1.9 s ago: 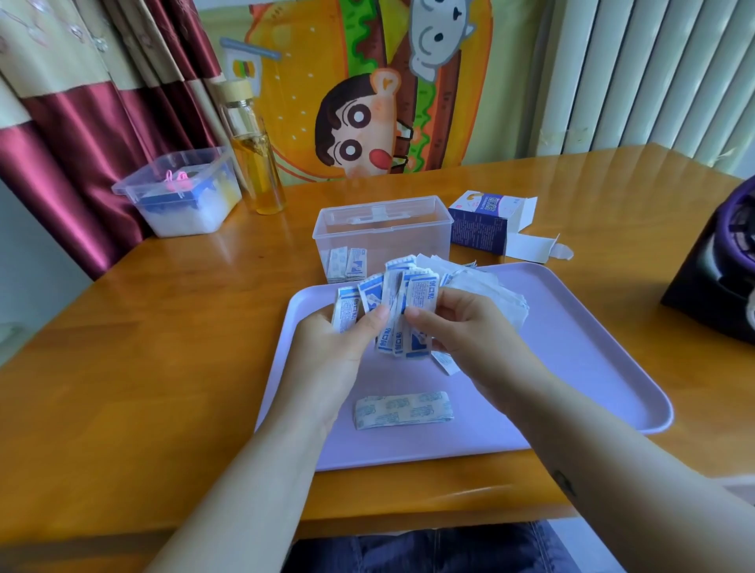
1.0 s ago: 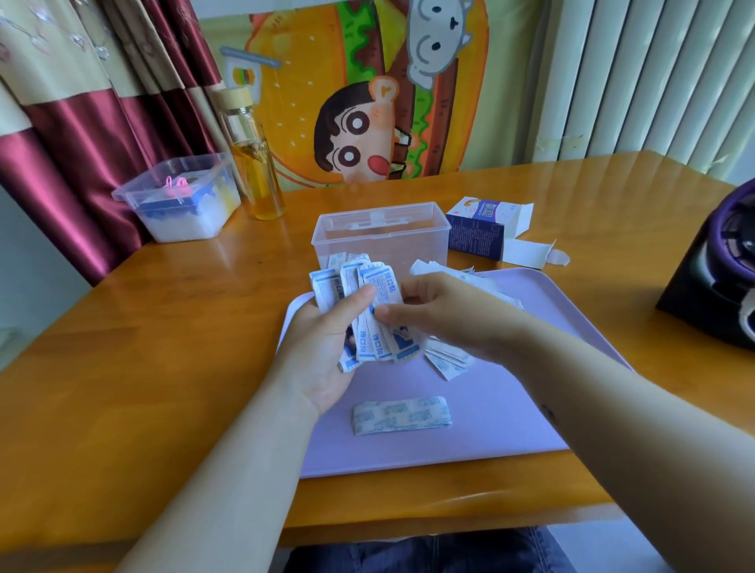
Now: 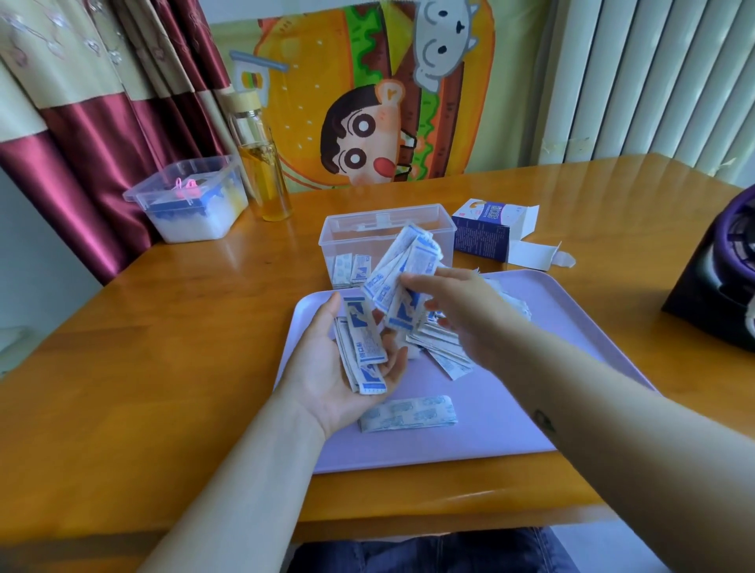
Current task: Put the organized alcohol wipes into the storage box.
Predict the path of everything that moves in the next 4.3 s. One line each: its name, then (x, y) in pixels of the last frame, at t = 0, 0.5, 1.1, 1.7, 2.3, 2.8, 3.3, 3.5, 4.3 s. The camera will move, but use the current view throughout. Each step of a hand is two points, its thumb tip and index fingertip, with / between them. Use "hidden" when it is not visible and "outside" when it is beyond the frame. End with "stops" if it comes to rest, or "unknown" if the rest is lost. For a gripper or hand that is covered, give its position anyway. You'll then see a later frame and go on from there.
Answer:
stack of blue-white alcohol wipes: (377, 319) (359, 346) (389, 334) (386, 303) (382, 294) (371, 230) (371, 173) (368, 141) (396, 264)
left hand: (346, 288)/(395, 302) (375, 310)/(393, 302) (421, 340)/(428, 341) (402, 314)/(411, 311) (370, 262)/(387, 285) (355, 231)/(372, 229) (357, 194)/(363, 173) (356, 165)/(356, 150) (359, 245)/(367, 254)
right hand: (399, 277)/(395, 280) (347, 341)/(367, 307) (379, 406)/(341, 307) (403, 291)/(385, 288) (401, 279)/(386, 265) (381, 242)/(378, 224) (359, 190)/(346, 179) (359, 155)/(348, 151) (394, 254)/(398, 255)

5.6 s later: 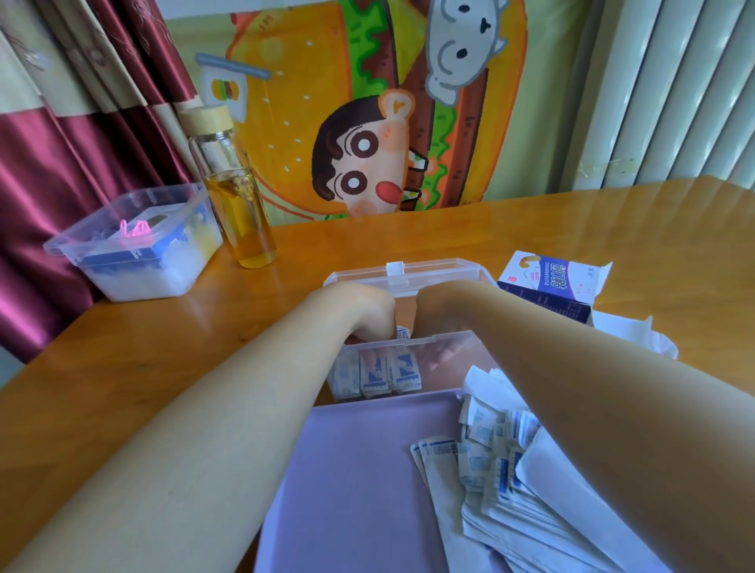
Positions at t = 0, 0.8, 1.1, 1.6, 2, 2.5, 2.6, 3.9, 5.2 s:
stack of blue-white alcohol wipes: (403, 364) (413, 382) (419, 393) stops
stack of blue-white alcohol wipes: hidden (571, 487) (598, 467) (520, 533) (485, 572) (439, 565) outside outside outside
pale patterned wipe packet: hidden hidden hidden hidden (618, 476) (657, 511) (665, 515) outside outside
left hand: (382, 351)/(383, 336) (473, 440)/(511, 426) (485, 546)/(517, 533) (594, 542)/(623, 533) (499, 527)/(541, 514) (469, 516)/(494, 487) (500, 526)/(527, 509) (482, 549)/(531, 568) (439, 538)/(463, 516)
right hand: (409, 350)/(419, 345) (570, 538)/(568, 477) (606, 510)/(644, 516) (544, 559)/(515, 525) (595, 500)/(600, 430) (638, 518)/(665, 532) (637, 533)/(616, 510) outside (607, 472)/(621, 466)

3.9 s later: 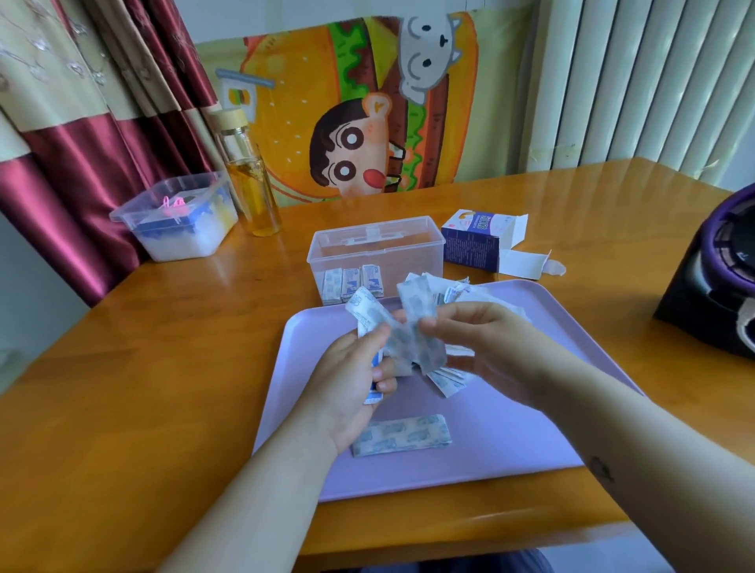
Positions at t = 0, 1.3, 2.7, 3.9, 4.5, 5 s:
stack of blue-white alcohol wipes: (370, 360) (341, 337) (305, 351) (383, 349) (386, 355) (403, 365)
pale patterned wipe packet: (419, 321) (403, 443) hidden hidden hidden hidden
left hand: (390, 325)/(410, 324) (367, 318)/(377, 301) (333, 329)/(340, 320) (417, 323)/(429, 320) (407, 324)/(428, 322) (416, 319)/(451, 325)
right hand: (418, 322)/(415, 336) (487, 321)/(495, 317) (414, 386)/(411, 374) (453, 309)/(427, 316) (423, 323)/(424, 322) (383, 359)/(405, 338)

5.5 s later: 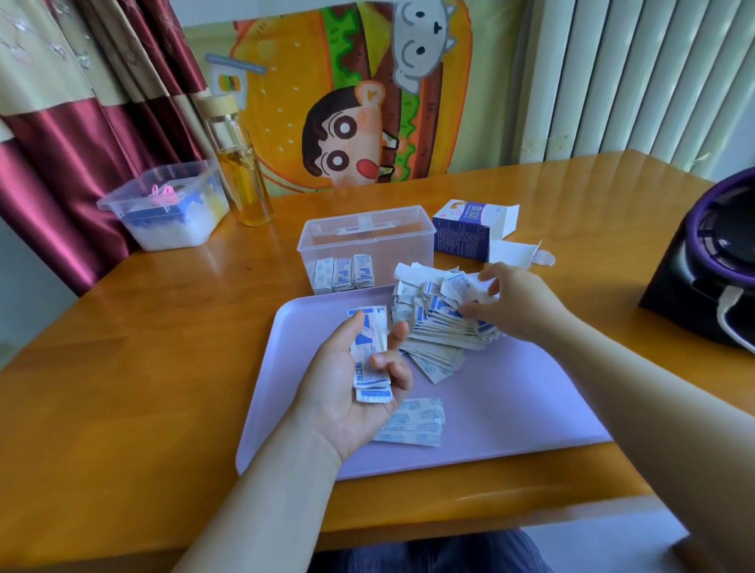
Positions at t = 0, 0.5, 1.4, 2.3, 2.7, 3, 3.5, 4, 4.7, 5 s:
stack of blue-white alcohol wipes: (370, 354) (361, 353) (364, 362) (346, 349) (350, 351) (348, 351) (351, 352) (387, 351) (394, 364) (369, 363)
left hand: (372, 309)/(396, 312) (371, 321)/(367, 296) (373, 324)/(380, 307) (352, 302)/(364, 288) (357, 309)/(369, 293) (354, 310)/(365, 293) (358, 311)/(369, 295) (405, 314)/(427, 310) (406, 309)/(427, 312) (382, 318)/(392, 306)
right hand: (459, 305)/(479, 277) (482, 256)/(486, 281) (463, 316)/(470, 306) (404, 359)/(417, 350) (470, 320)/(479, 300) (487, 297)/(490, 294) (498, 273)/(497, 273) (385, 338)/(406, 344) (367, 352)/(383, 305) (468, 313)/(484, 284)

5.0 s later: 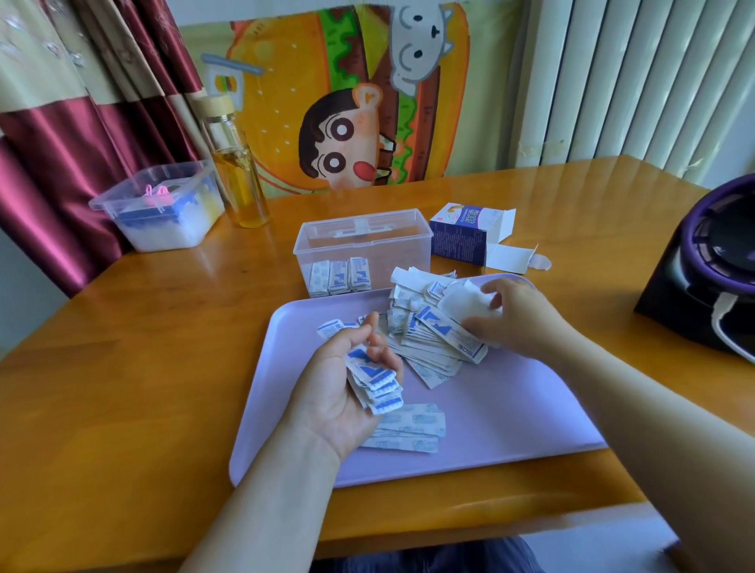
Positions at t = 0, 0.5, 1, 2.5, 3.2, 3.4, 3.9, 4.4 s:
stack of blue-white alcohol wipes: (366, 369) (379, 367) (371, 358) (354, 364) (374, 362) (392, 357) (389, 366) (397, 338)
left hand: (379, 323)/(389, 311) (403, 315)/(404, 309) (389, 318)/(401, 320) (366, 320)/(370, 310) (397, 314)/(415, 304) (367, 294)/(424, 309) (404, 320)/(418, 308) (436, 343)/(440, 335)
right hand: (465, 317)/(481, 289) (433, 313)/(442, 309) (391, 342)/(402, 336) (474, 306)/(476, 306) (425, 332)/(403, 340) (382, 354)/(386, 362) (387, 456)/(354, 289) (396, 410)/(357, 319)

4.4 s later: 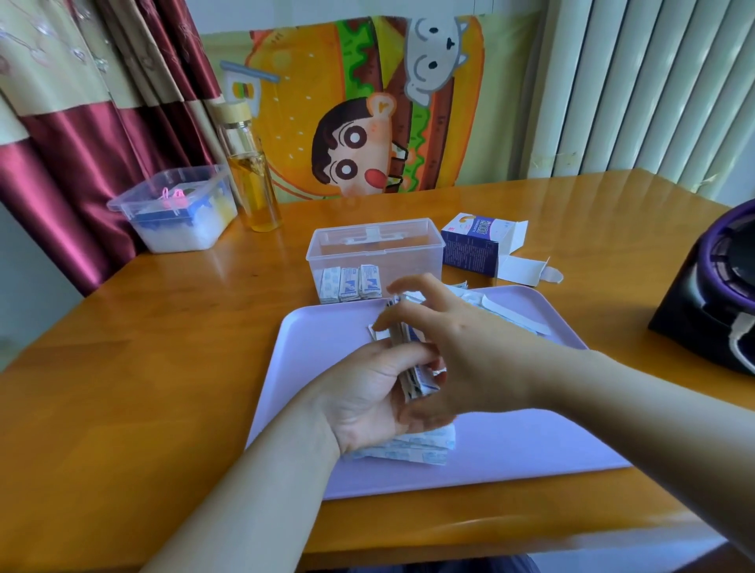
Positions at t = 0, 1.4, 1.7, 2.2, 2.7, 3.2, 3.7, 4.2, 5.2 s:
stack of blue-white alcohol wipes: (409, 348) (355, 193) (357, 184) (393, 255) (398, 278) (390, 280) stops
bunch of blue-white alcohol wipes: (469, 327) (469, 327) (469, 327) (469, 327) (469, 327) (469, 327) (469, 327) (483, 325) (349, 355)
left hand: (450, 355)/(454, 348) (371, 210)/(380, 198) (371, 202)/(382, 190) (360, 256)/(382, 270) (373, 273)/(373, 279) (363, 273)/(369, 279) (349, 222)/(378, 227) (394, 327)/(431, 327) (361, 326)/(372, 319)
right hand: (408, 421)/(371, 328) (363, 197)/(353, 200) (358, 194)/(352, 200) (391, 258)/(393, 256) (387, 268)/(393, 263) (384, 272)/(393, 264) (407, 211)/(405, 217) (478, 346)/(495, 340) (447, 368)/(449, 339)

